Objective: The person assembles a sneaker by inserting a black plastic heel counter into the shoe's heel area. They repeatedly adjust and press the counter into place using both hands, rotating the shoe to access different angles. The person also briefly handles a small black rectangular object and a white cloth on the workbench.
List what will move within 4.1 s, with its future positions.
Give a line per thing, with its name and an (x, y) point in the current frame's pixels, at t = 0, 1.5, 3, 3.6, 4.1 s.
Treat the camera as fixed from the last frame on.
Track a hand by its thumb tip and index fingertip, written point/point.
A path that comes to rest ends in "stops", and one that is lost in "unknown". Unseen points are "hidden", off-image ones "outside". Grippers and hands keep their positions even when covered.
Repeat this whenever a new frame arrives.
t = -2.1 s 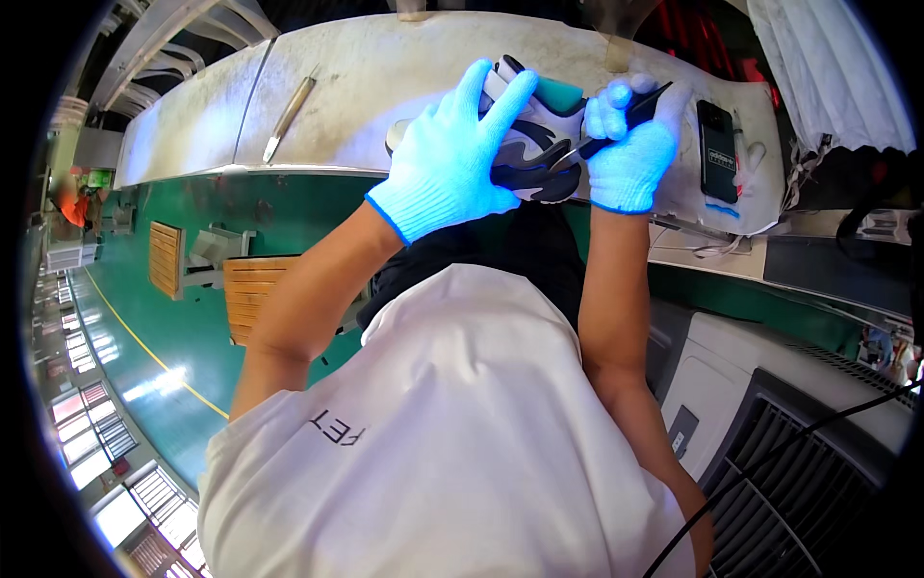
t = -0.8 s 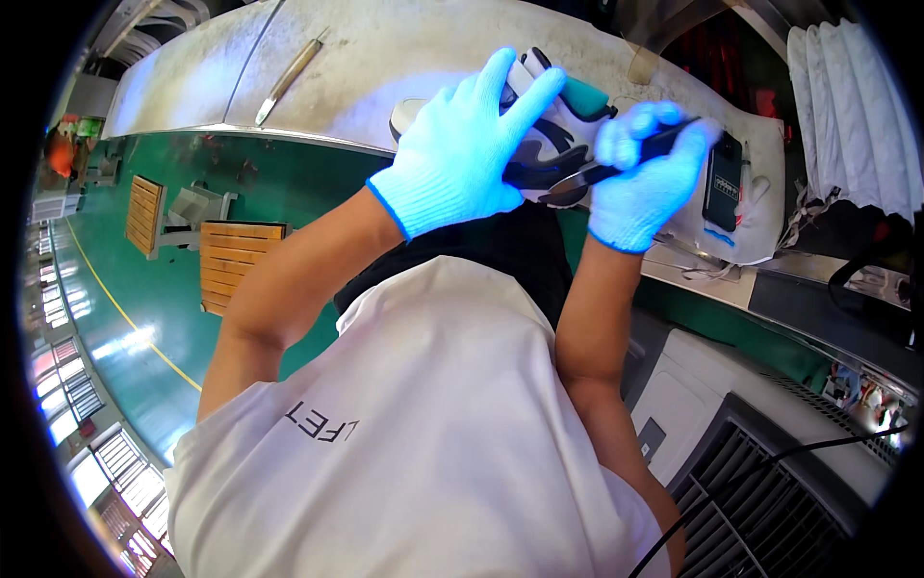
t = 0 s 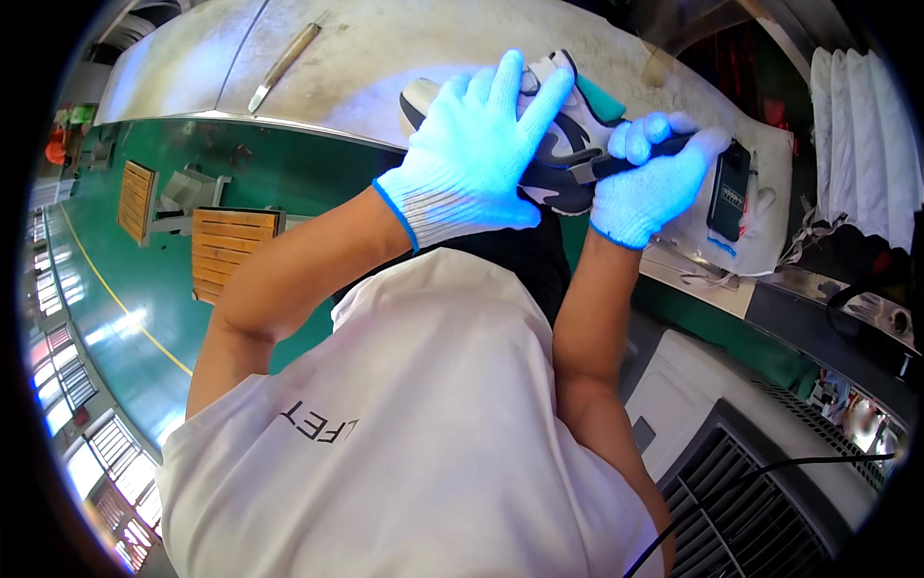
grey and black sneaker on a green last: (546, 139) (526, 145) (529, 149) (516, 144) (521, 143)
black-handled knife: (635, 158) (614, 154) (614, 194) (613, 172) (652, 121)
left hand: (531, 187)/(567, 67) (542, 199)/(580, 103) (544, 202)/(573, 127) (541, 203)/(567, 133) (502, 180)/(508, 68)
right hand: (732, 145)/(675, 114) (733, 149)/(644, 141) (682, 148)/(655, 158) (630, 109)/(618, 102) (615, 87)/(607, 88)

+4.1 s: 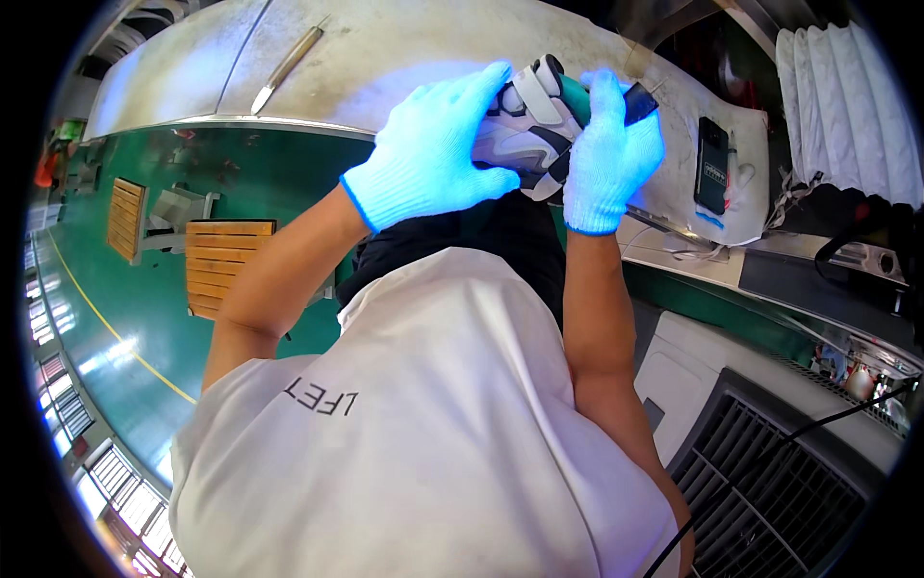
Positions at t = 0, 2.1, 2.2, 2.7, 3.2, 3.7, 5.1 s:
grey and black sneaker on a green last: (520, 133) (529, 137) (531, 139) (527, 149) (516, 141) (519, 162) (549, 95)
black-handled knife: (635, 105) (597, 174) (597, 176) (601, 166) (610, 167) (622, 148) (626, 161)
left hand: (504, 169)/(505, 66) (522, 191)/(517, 66) (522, 190)/(516, 66) (524, 203)/(499, 81) (526, 182)/(507, 89) (512, 191)/(505, 159) (561, 110)/(528, 20)
right hand: (601, 78)/(593, 80) (630, 122)/(612, 141) (628, 124)/(610, 142) (594, 113)/(587, 129) (610, 120)/(591, 119) (594, 115)/(576, 122) (622, 107)/(606, 120)

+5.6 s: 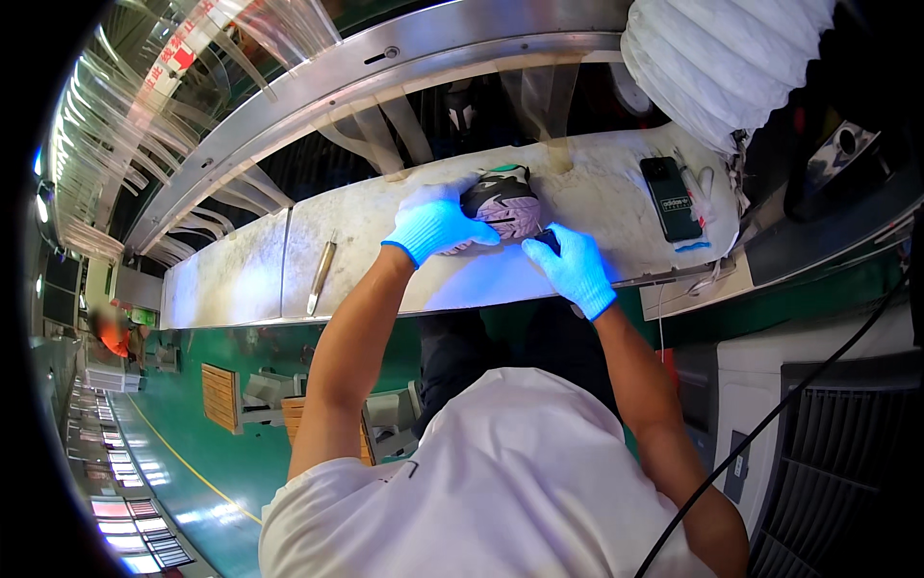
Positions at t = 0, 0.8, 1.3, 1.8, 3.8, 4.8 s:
grey and black sneaker on a green last: (494, 207) (495, 229) outside hidden hidden hidden
black-handled knife: (552, 243) (610, 224) stops
grey sneaker upper on a green last: hidden (616, 94) (616, 94) (616, 94) hidden (467, 151)
left hand: (489, 240)/(475, 179) (493, 269)/(472, 216) (464, 269)/(436, 236) (463, 272)/(444, 247) (658, 122)/(645, 99) (442, 166)/(464, 157)
right hand: (526, 244)/(541, 244) (542, 236)/(549, 195) outside unknown

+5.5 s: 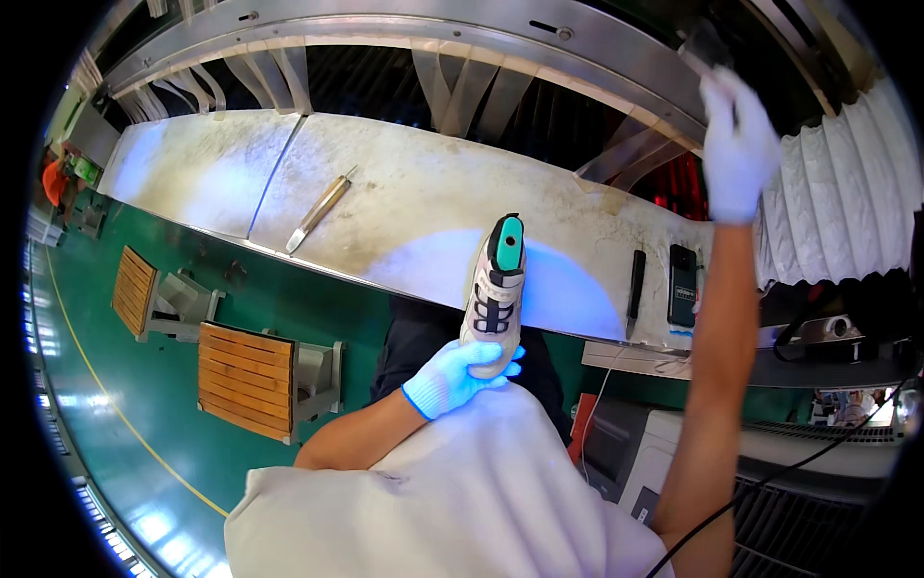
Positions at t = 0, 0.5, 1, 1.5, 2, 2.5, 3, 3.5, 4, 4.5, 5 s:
grey sneaker upper on a green last: (495, 293) (496, 299) (615, 335) (588, 334) (567, 330) (565, 326) (555, 325) (564, 324) (538, 316) (533, 308) (516, 284)
black and pink shoe sole: (706, 49) (562, 297) (581, 375) (573, 383) (572, 392) (575, 390) (548, 398) (538, 382) (508, 369) (512, 368) (496, 337)
left hand: (495, 348)/(509, 338) (467, 358)/(485, 336) (566, 327)/(562, 257) (549, 381)/(559, 362) (567, 404)/(543, 385) (573, 403)/(559, 373) (526, 390)/(545, 349) (520, 398)/(532, 338) (514, 383)/(508, 333) (500, 368)/(495, 323) (482, 348)/(484, 302)
right hand: (713, 99)/(722, 84) (544, 364)/(560, 342) (593, 373)/(612, 342) (582, 381)/(601, 358) (572, 392)/(592, 388) (574, 389)/(599, 383) (510, 392)/(565, 343) (501, 376)/(566, 327) (473, 361)/(532, 322) (475, 379)/(530, 338) (467, 344)/(520, 291)

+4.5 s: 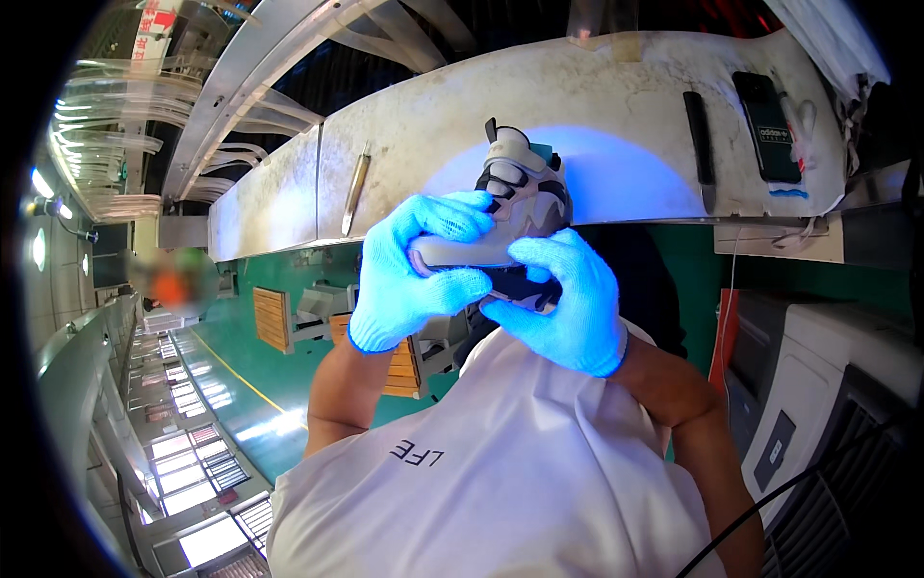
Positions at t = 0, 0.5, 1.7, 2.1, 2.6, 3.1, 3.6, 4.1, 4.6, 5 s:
grey sneaker upper on a green last: (508, 205) (487, 187) (479, 177) (481, 173) (491, 188) (495, 180) (485, 184) (529, 183) (562, 174) (548, 222)
black and pink shoe sole: (513, 280) (485, 250) (481, 228) (468, 230) (495, 240) (494, 231) (469, 248) (517, 246) (609, 211) (545, 281)
left hand: (486, 285)/(468, 237) (464, 268)/(454, 219) (446, 216)/(453, 166) (481, 215)/(464, 181) (465, 241)/(464, 173) (462, 227)/(462, 169) (502, 236)/(457, 181) (490, 255)/(506, 175) (577, 270)/(550, 247) (577, 317)/(542, 269)
right hand: (489, 302)/(520, 240) (472, 267)/(491, 192) (477, 248)/(496, 168) (466, 248)/(482, 173) (493, 262)/(516, 188) (494, 247)/(519, 173) (477, 249)/(491, 182) (541, 271)/(575, 192) (591, 267)/(640, 194) (510, 316)/(548, 209)

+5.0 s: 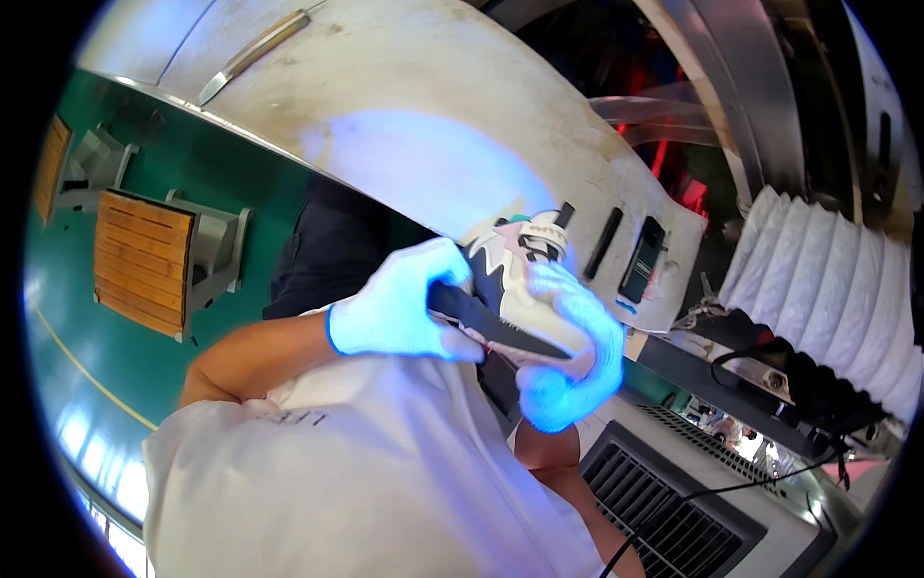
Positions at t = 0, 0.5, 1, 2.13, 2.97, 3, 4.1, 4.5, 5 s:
grey sneaker upper on a green last: (520, 275) (479, 288) (512, 279) (512, 284) (519, 212) (519, 214) (529, 234) (518, 155) (587, 200)
black and pink shoe sole: (491, 327) (437, 303) (499, 391) (483, 352) (504, 262) (502, 263) (477, 258) (489, 199) (617, 234)
left hand: (475, 352)/(451, 292) (451, 411)/(451, 392) (505, 410)/(506, 371) (468, 376)/(460, 339) (480, 272)/(523, 238) (471, 269)/(517, 234) (520, 249)/(546, 212) (452, 172)/(511, 129) (587, 246)/(594, 167)
right hand: (513, 381)/(562, 287) (445, 410)/(485, 329) (474, 409)/(510, 362) (461, 427)/(521, 339) (495, 295)/(534, 246) (496, 293)/(536, 247) (546, 248)/(555, 226) (592, 184)/(544, 176) (648, 258)/(628, 182)

